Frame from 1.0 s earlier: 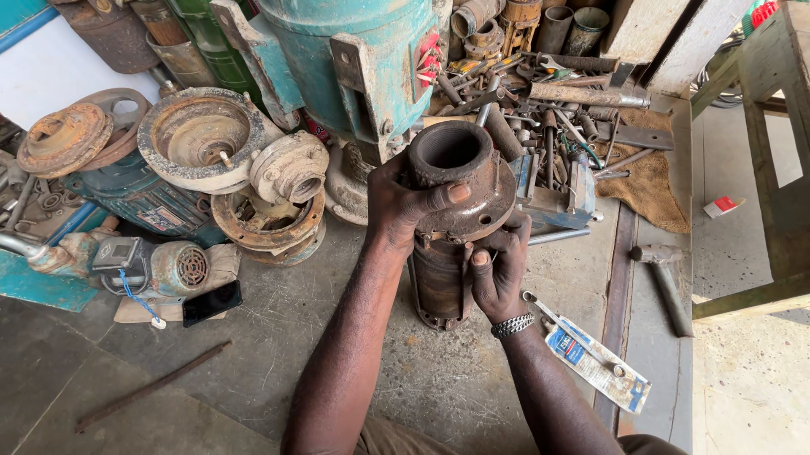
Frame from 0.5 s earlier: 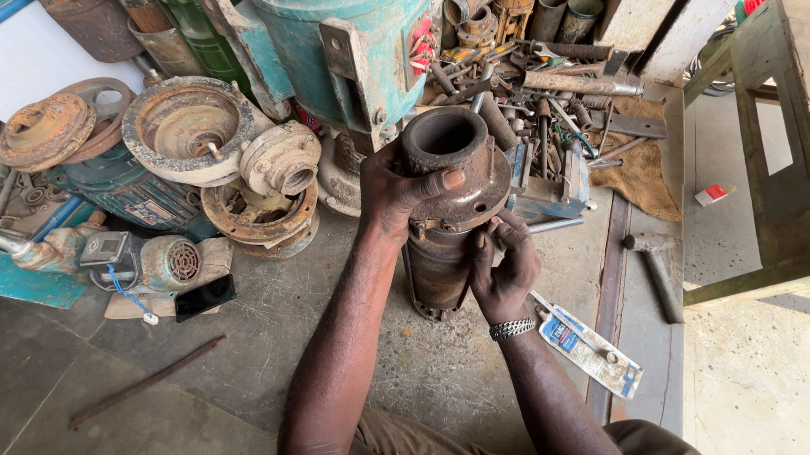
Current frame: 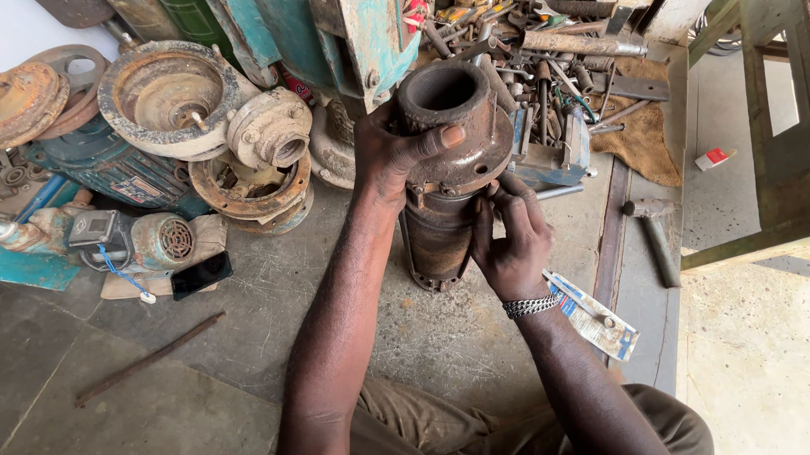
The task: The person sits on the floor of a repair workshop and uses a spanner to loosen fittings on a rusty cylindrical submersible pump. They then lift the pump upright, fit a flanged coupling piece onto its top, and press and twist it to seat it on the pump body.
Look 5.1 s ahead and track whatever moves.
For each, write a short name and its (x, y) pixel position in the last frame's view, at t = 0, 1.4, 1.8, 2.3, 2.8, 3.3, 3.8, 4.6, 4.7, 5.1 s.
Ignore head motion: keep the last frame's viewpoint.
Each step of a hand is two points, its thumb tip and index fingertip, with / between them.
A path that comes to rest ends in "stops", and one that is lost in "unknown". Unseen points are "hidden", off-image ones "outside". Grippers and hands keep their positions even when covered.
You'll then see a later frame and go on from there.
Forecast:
left hand: (452, 137)/(436, 89) (458, 140)/(442, 97) (457, 140)/(444, 100) (459, 142)/(446, 100) (457, 144)/(447, 96) (460, 141)/(448, 94) (462, 143)/(448, 95) (459, 147)/(448, 98) stops
right hand: (484, 200)/(489, 190) (477, 218)/(502, 107) (473, 216)/(496, 110) (474, 218)/(496, 117) (470, 220)/(497, 111) (480, 214)/(499, 108) (482, 213)/(502, 116) (477, 216)/(498, 119) (476, 219)/(500, 117) (464, 218)/(505, 118)

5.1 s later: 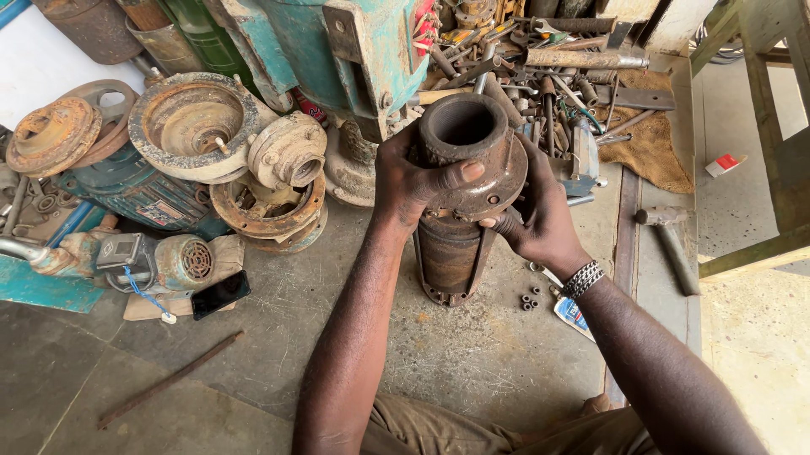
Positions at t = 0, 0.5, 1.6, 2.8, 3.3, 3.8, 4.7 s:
left hand: (475, 166)/(458, 117) (476, 169)/(457, 119) (393, 172)/(407, 155) (402, 153)/(400, 119) (408, 161)/(405, 127) (409, 154)/(406, 120) (424, 167)/(413, 134)
right hand: (480, 230)/(516, 132) (477, 254)/(523, 127) (527, 188)/(516, 146) (510, 46)/(496, 45) (539, 47)/(494, 56) (513, 72)/(474, 84) (503, 94)/(498, 79)

